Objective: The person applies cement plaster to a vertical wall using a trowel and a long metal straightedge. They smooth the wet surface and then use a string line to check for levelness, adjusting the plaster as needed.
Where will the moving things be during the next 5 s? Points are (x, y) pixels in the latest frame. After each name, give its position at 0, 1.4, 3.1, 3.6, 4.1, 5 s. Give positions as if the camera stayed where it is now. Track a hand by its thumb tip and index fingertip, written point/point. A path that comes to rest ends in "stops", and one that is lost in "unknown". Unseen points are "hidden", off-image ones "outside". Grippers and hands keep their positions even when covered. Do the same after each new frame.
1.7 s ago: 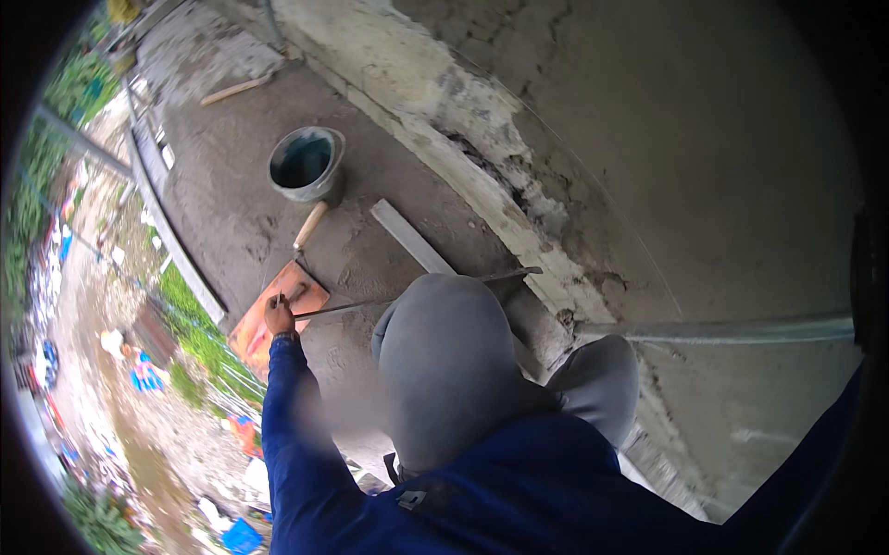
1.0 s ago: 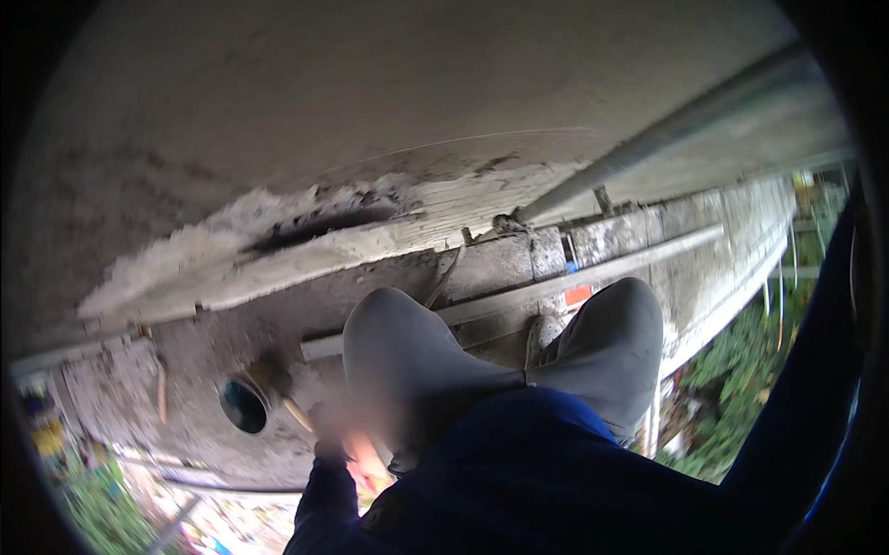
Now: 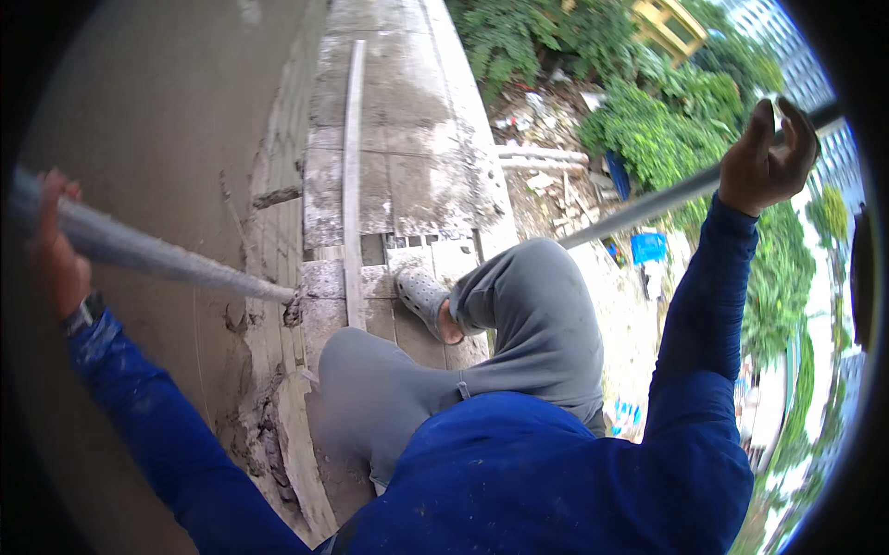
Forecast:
right hand: (755, 90)/(772, 91) (713, 154)/(723, 140) (672, 155)/(677, 139) (669, 176)/(685, 156) (663, 172)/(671, 165) (677, 175)/(677, 166)

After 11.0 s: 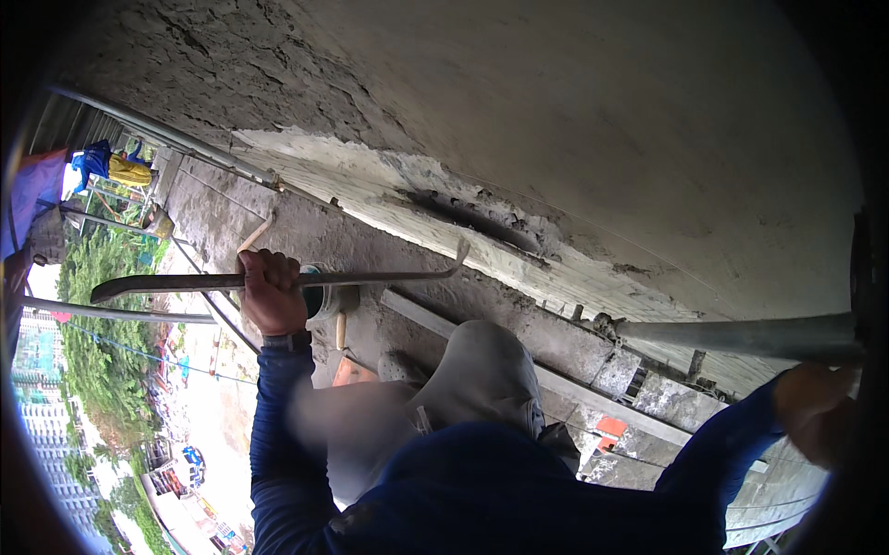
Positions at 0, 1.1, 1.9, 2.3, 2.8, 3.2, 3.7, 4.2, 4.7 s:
metal crowbar: (285, 282) (458, 249) (441, 216) (428, 212) (426, 220) (425, 222) (434, 221) (426, 207) (432, 216)
flat cement-covered sheet: (475, 233) (475, 233) (475, 233) (449, 232) (455, 245) (452, 246) (452, 243) stops
left hand: (246, 250)/(259, 274) (339, 247)/(350, 239) (291, 425)/(290, 420) (290, 417)/(287, 412) (288, 408)/(285, 404) (286, 404)/(283, 399) (289, 418)/(287, 414) (292, 422)/(289, 417) (330, 304)/(306, 282)
right hand: (788, 353)/(827, 354) (542, 262)/(553, 245) (455, 220)/(466, 215) (444, 208)/(452, 209) (431, 221)/(445, 218) (429, 229)/(442, 226) (445, 216)/(457, 215) (434, 204)/(448, 200) (447, 207)/(453, 210)

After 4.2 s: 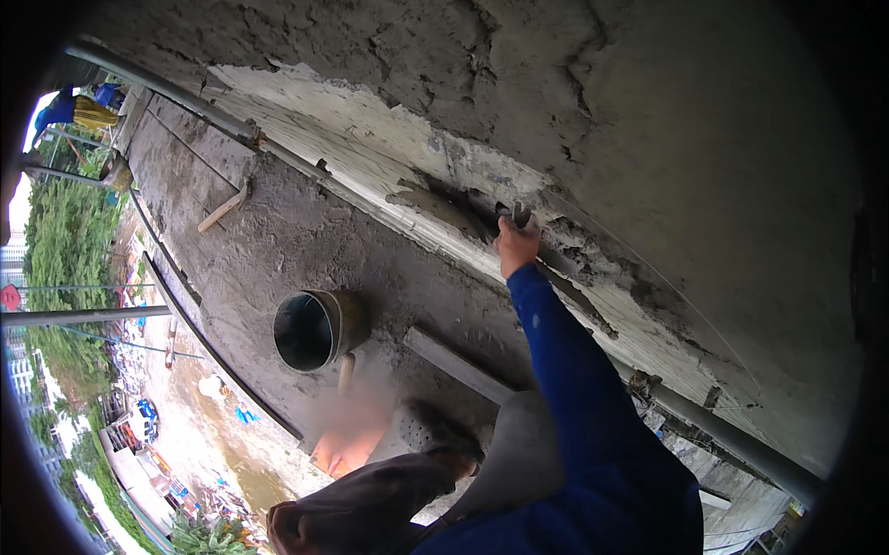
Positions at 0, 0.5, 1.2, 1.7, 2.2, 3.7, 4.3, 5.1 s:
metal crowbar: (486, 216) (484, 224) (504, 227) (492, 247) (495, 251) (506, 233) (515, 228) (512, 220)
left hand: (307, 518)/(299, 509) (341, 345)/(306, 311) (345, 320)/(311, 291) stops
right hand: (501, 217)/(515, 212) (508, 219)/(512, 222) (523, 229)/(534, 225) (514, 250)/(527, 248) (521, 254)/(527, 254) (522, 219)/(529, 221) (539, 214)/(544, 217) (526, 203)/(534, 206)

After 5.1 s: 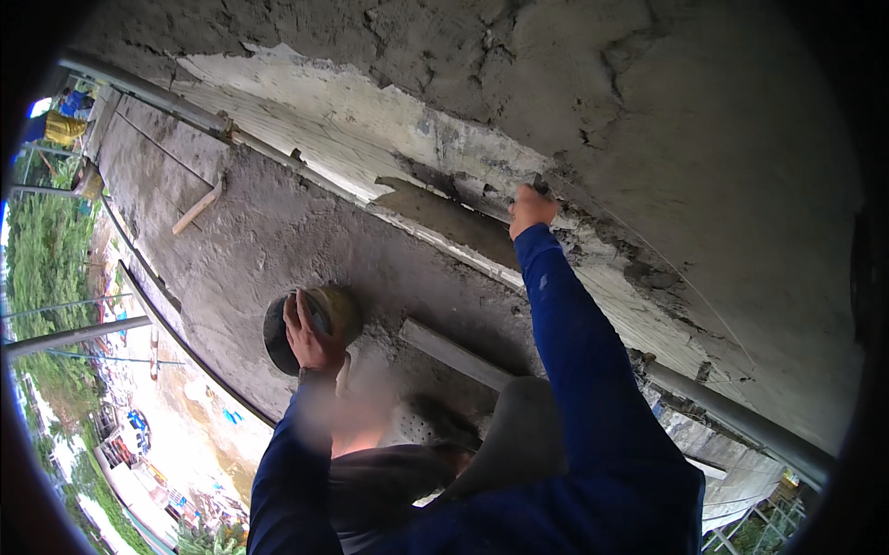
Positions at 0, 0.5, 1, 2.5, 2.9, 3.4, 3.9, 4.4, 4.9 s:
metal crowbar: (506, 205) (490, 221) (481, 227) (511, 239) (502, 257) (524, 230) (516, 241) (508, 258) (513, 211)
right hand: (519, 188)/(527, 190) (508, 219)/(511, 215) (488, 216)/(496, 216) (528, 223)/(539, 222) (522, 247)/(533, 246) (539, 215)/(550, 215) (537, 229)/(544, 228) (528, 233)/(536, 232) (520, 203)/(527, 204)

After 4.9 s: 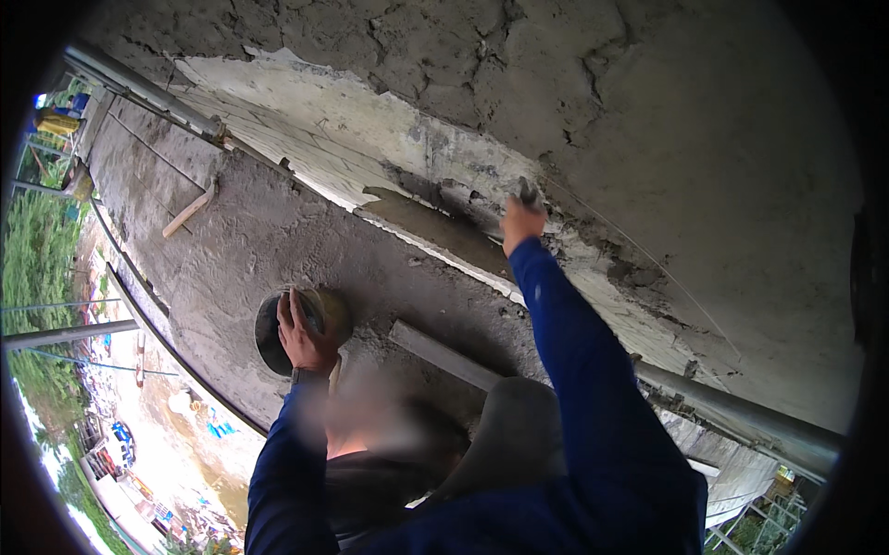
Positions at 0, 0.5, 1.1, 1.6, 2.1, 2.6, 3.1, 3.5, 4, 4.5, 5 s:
metal crowbar: (496, 215) (474, 220) (480, 239) (492, 222) (489, 265) (522, 295) (531, 293) (537, 291) (535, 288) (534, 290) (512, 307)
flat cement-covered sheet: (461, 241) (452, 237) (450, 239) (453, 241) (460, 261) hidden hidden hidden hidden hidden hidden
right hand: (503, 207)/(509, 208) (483, 206)/(491, 201) (498, 226)/(505, 226) (508, 194)/(513, 202) (506, 254)/(515, 257) (525, 334)/(530, 332) (530, 357)/(539, 347) (533, 356)/(542, 349) (530, 359)/(536, 353) (529, 361)/(536, 354) (539, 346)/(549, 327)

